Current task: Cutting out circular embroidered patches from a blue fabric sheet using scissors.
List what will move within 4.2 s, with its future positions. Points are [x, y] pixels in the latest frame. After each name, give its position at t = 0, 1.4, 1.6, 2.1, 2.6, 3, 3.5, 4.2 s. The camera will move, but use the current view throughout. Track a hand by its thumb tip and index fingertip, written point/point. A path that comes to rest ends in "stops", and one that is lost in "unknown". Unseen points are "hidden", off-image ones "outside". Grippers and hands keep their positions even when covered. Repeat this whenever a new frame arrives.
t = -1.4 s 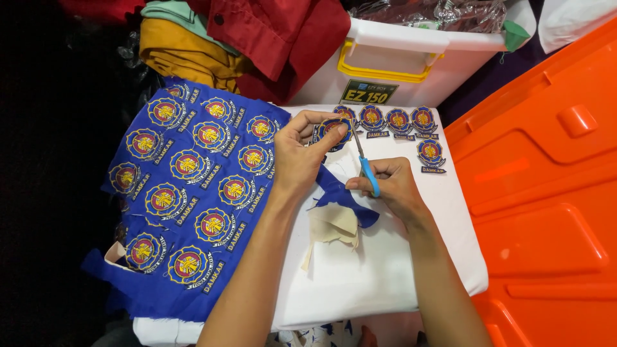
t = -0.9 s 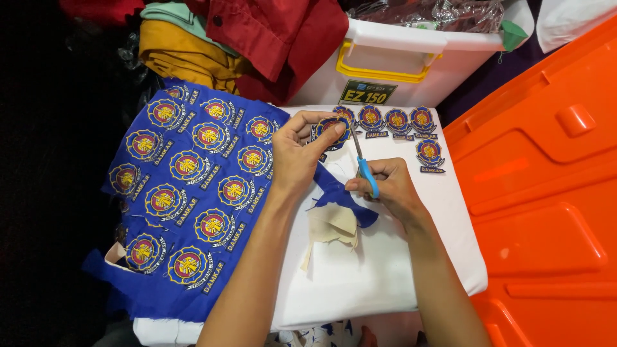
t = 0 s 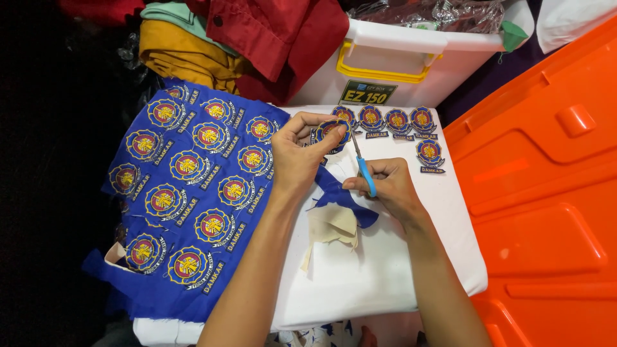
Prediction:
blue-handled scissors: [362, 164] [362, 165] [362, 164] [369, 163] [382, 151] [385, 149] [392, 146] [407, 143]
left hand: [347, 130]/[334, 117] [345, 131]/[332, 113] [345, 131]/[332, 113] [343, 128]/[331, 111] [346, 129]/[330, 109] [352, 134]/[340, 118] [355, 139]/[336, 104] [354, 128]/[341, 114]
right hand: [343, 182]/[360, 191] [343, 184]/[362, 194] [343, 184]/[363, 193] [349, 176]/[363, 187] [352, 164]/[377, 169] [359, 158]/[387, 162] [367, 153]/[393, 163] [374, 143]/[396, 151]

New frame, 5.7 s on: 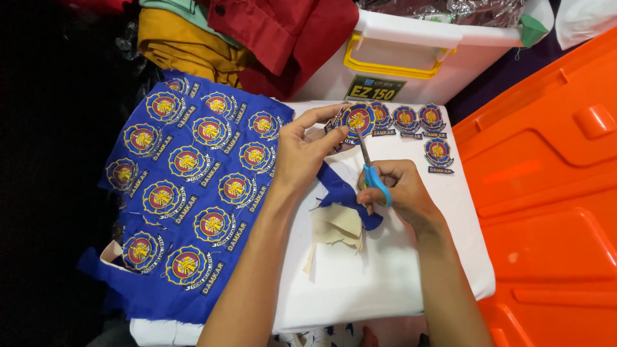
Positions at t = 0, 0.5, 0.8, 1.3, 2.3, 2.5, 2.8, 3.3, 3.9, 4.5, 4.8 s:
blue-handled scissors: [369, 170] [373, 166] [373, 164] [388, 159] [416, 143] [419, 142] [416, 143] [418, 141] [426, 138] [382, 160] [372, 168]
embroidered DAMKAR patch: [355, 123] [370, 129] [372, 130] [371, 130] [384, 154] [386, 153] [383, 155] [384, 152] [377, 141] [342, 136] [340, 139]
left hand: [351, 129]/[346, 105] [359, 139]/[355, 118] [363, 140]/[359, 116] [362, 142]/[358, 117] [365, 151]/[369, 145] [362, 147]/[367, 142] [363, 151]/[366, 148] [364, 147]/[366, 148] [362, 146]/[359, 134] [350, 127]/[344, 117] [349, 130]/[345, 123]
right hand: [352, 197]/[369, 197] [361, 188]/[369, 195] [370, 185]/[363, 195] [388, 177]/[371, 190] [386, 141]/[407, 154] [387, 140]/[411, 155] [383, 141]/[405, 155] [386, 140]/[408, 153] [389, 137]/[400, 145] [357, 177]/[375, 175] [354, 194]/[374, 190]

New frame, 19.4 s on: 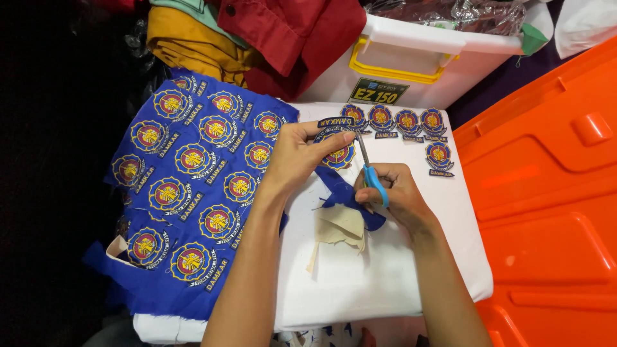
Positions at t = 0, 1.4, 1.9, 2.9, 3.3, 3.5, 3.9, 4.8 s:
right hand: [350, 191]/[370, 198] [349, 178]/[376, 180] [378, 184]/[379, 182] [378, 179]/[384, 180] [374, 183]/[378, 183] [366, 179]/[378, 182] [372, 181]/[378, 182] [375, 179]/[380, 180]

